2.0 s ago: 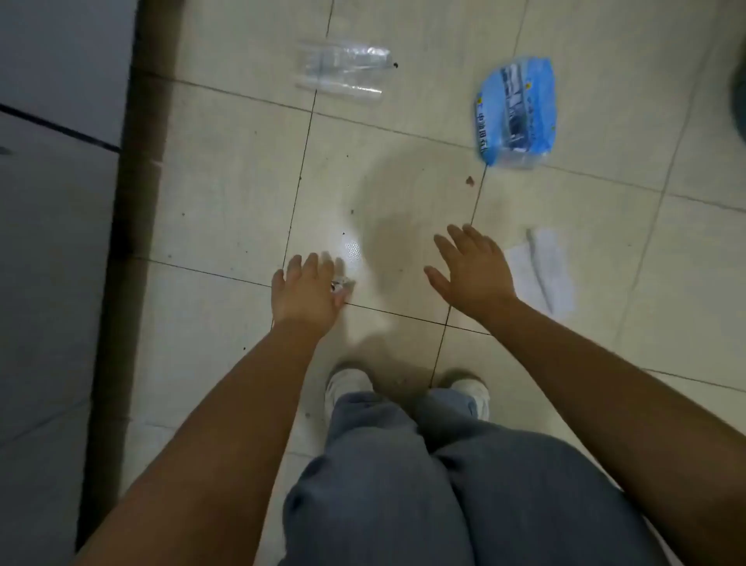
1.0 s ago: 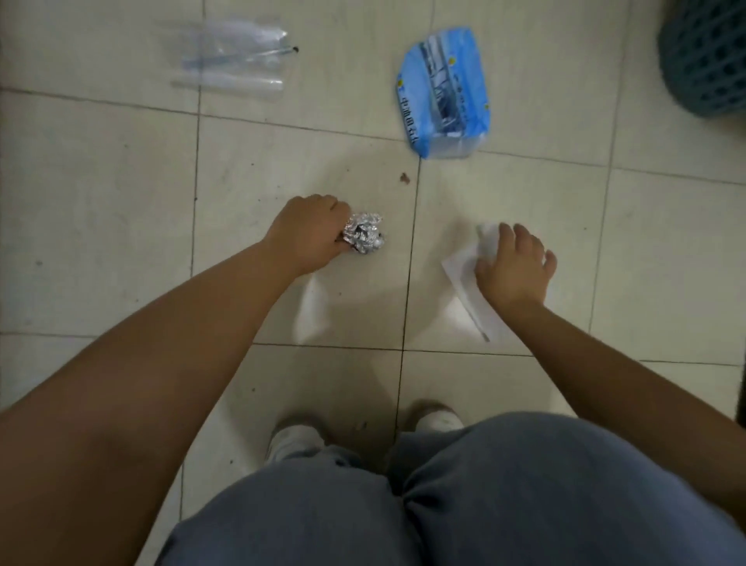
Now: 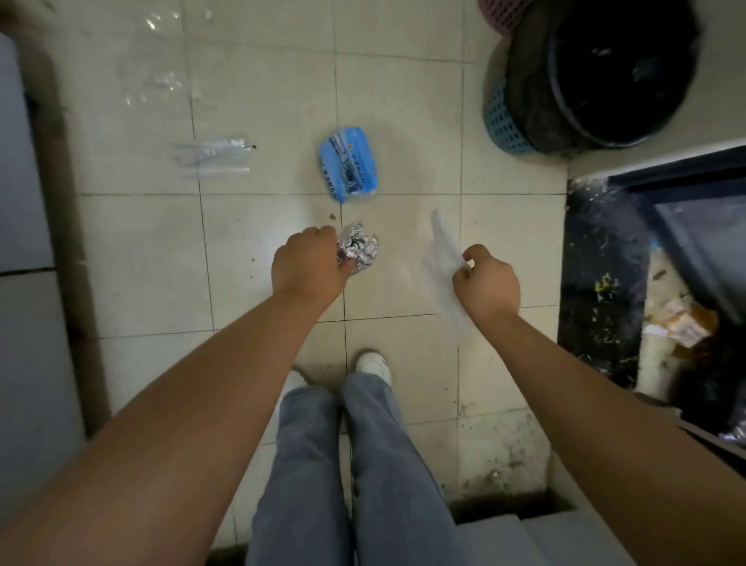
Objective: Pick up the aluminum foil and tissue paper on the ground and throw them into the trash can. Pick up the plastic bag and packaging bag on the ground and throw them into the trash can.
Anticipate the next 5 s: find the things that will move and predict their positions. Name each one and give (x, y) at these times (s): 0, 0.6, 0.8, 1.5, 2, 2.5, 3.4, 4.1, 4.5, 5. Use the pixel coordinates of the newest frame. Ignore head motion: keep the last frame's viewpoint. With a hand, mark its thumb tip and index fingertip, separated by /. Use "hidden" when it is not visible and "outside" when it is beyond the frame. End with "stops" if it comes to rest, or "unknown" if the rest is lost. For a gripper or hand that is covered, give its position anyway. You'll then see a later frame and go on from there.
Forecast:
crumpled aluminum foil ball: (358, 247) (544, 47) (589, 54) (573, 41) (573, 41) (573, 41) (573, 41) (573, 41) (573, 41) hidden
folded white tissue: (445, 271) (635, 109) (644, 97) (568, 73) (568, 73) (568, 73) (568, 73) (568, 73) (568, 73) hidden
small clear plastic bag: (216, 155) (216, 155) (216, 155) (216, 155) (216, 155) (216, 155) (237, 155) (289, 2) outside outside
light blue packaging bag: (347, 163) (347, 163) (347, 163) (347, 163) (347, 163) (347, 163) (345, 158) (357, 93) (608, 23) outside
left hand: (350, 253)/(327, 243) outside outside outside outside (142, 100)/(140, 65) (214, 141)/(214, 143) (246, 9)/(254, 15) outside outside
right hand: (469, 266)/(464, 256) outside outside/(742, 30) outside outside (287, 123)/(318, 109) (340, 153)/(357, 152) (403, 97)/(416, 92) (658, 58)/(649, 66) (745, 34)/(724, 48)

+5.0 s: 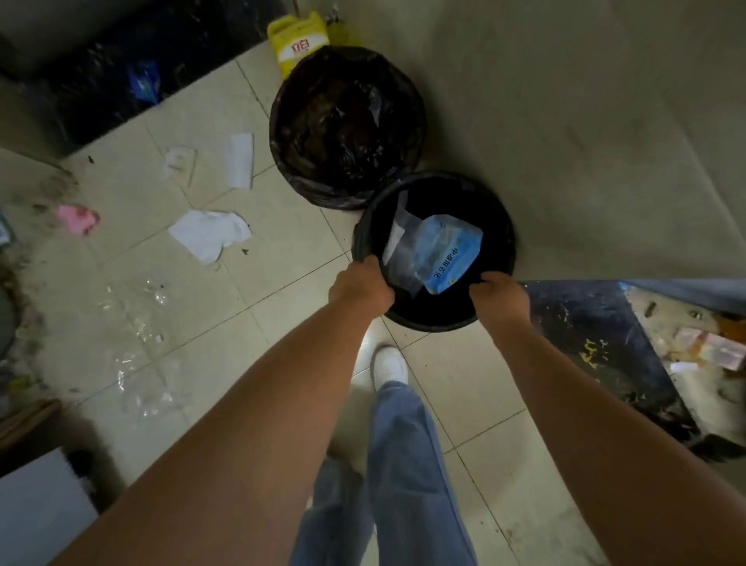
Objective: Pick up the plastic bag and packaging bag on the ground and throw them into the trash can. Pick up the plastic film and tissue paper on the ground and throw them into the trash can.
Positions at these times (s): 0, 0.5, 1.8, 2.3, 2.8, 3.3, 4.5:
small clear plastic bag: (402, 245) (387, 275) hidden hidden hidden hidden hidden
light blue packaging bag: (445, 252) (426, 241) stops
large transparent plastic film: (140, 348) (140, 348) (140, 348) (140, 348) (155, 353) (182, 317) (179, 301)
large crumpled white tissue: (210, 233) (210, 233) (210, 233) (210, 233) (210, 233) (210, 233) (194, 250)
left hand: (390, 288)/(376, 267) (309, 315)/(300, 271) (92, 431)/(82, 427) (153, 407)/(144, 401) (146, 364)/(112, 334) (142, 324)/(134, 312) (123, 303)/(131, 294)
right hand: (476, 286)/(479, 275) (382, 320)/(393, 272) (126, 353)/(127, 332) (192, 356)/(184, 349) (137, 338)/(121, 345) (174, 286)/(163, 294) (212, 254)/(219, 257)

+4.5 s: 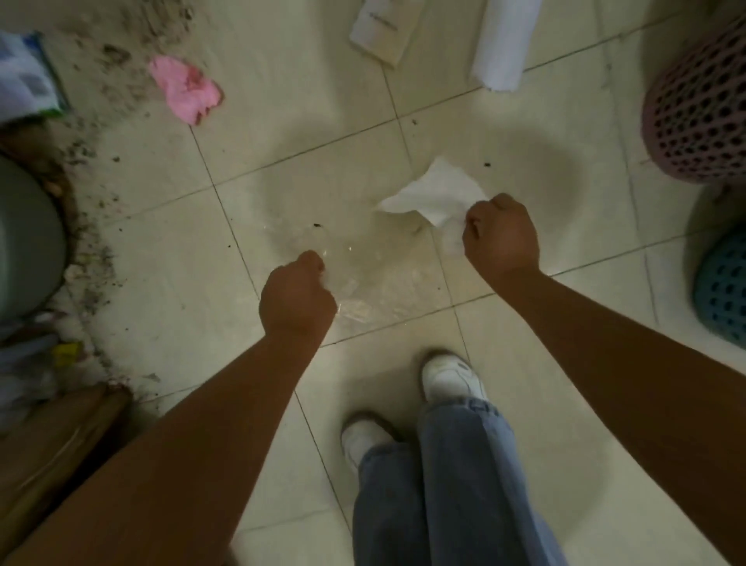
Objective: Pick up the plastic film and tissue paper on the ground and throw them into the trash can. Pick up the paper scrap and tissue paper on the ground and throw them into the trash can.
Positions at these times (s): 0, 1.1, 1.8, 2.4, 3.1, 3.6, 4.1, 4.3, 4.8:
large transparent plastic film: (361, 280) outside outside hidden hidden hidden hidden outside outside
large crumpled white tissue: (438, 198) outside outside outside outside outside outside outside hidden
yellowish printed paper scrap: (387, 26) (387, 26) (387, 26) (387, 26) (387, 26) (405, 16) outside outside hidden
long folded white tissue: (507, 42) (507, 42) (507, 42) (507, 42) (507, 42) (516, 13) outside outside outside
left hand: (309, 284)/(316, 264) outside outside unknown
right hand: (480, 216)/(477, 222) outside outside unknown

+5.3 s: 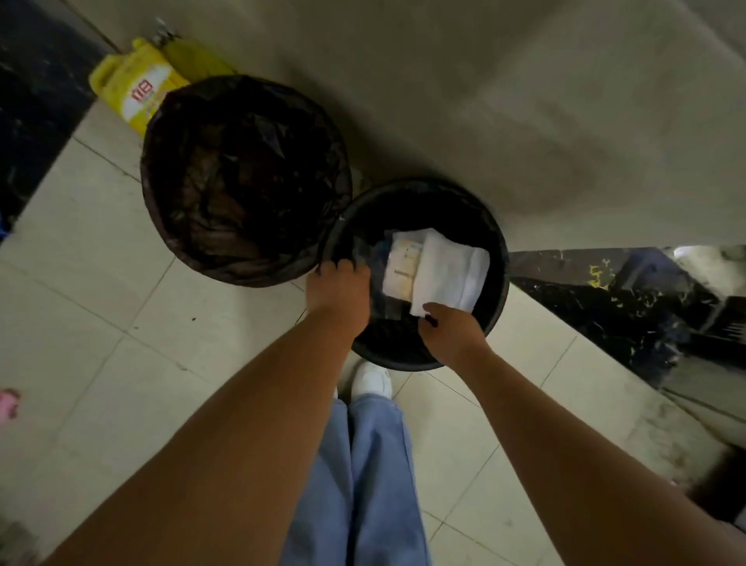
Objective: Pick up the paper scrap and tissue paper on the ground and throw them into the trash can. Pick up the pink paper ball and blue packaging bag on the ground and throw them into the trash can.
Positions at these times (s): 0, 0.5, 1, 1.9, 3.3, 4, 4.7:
long folded white tissue: (450, 275) (435, 269) stops
pink paper ball: (7, 405) (7, 405) (7, 405) outside outside (371, 265) (361, 410)
dark blue packaging bag: outside outside outside outside outside (436, 329) (471, 565)
left hand: (361, 294)/(355, 262) (103, 248)/(79, 185) outside outside outside (391, 287)/(381, 259) unknown
right hand: (422, 314)/(423, 302) (185, 233)/(197, 158) outside (17, 338)/(24, 318) outside (457, 345)/(470, 320) (269, 143)/outside

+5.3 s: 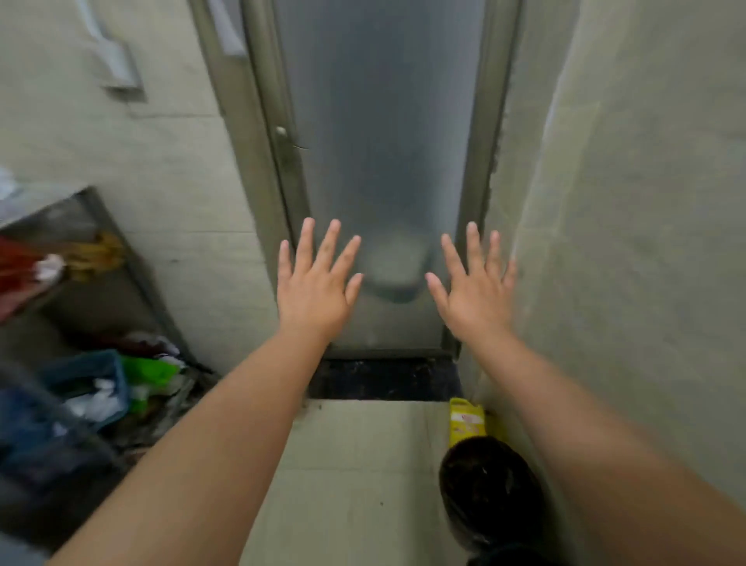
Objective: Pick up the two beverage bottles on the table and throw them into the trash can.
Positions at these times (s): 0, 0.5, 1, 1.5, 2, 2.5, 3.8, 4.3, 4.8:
red and blue beverage bottle: hidden hidden hidden hidden hidden hidden (485, 395) (471, 486) (465, 478)
white bottle with yellow V: hidden hidden hidden hidden hidden hidden (546, 459) (496, 508) (483, 442)
right hand: (428, 271)/(445, 228) outside unknown

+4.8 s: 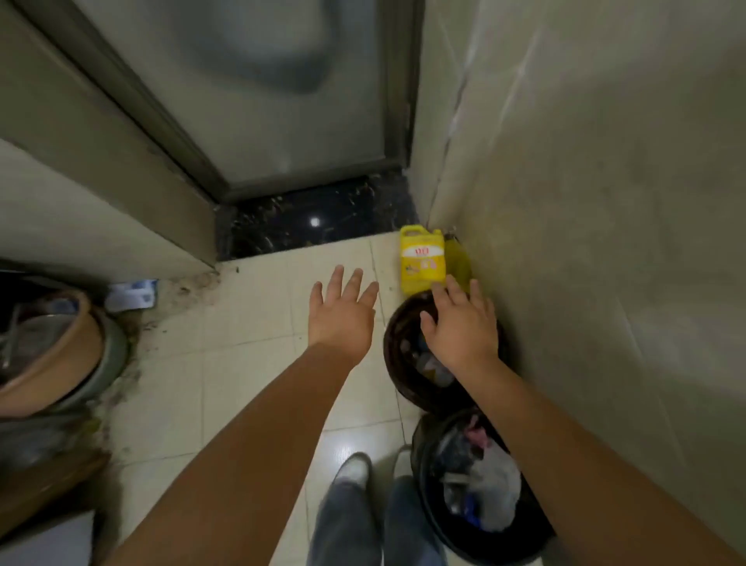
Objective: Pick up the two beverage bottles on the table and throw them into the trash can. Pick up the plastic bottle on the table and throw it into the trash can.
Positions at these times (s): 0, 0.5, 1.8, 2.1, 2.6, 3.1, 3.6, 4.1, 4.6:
clear bottle with pink cap: hidden hidden hidden hidden hidden hidden hidden outside (427, 360)

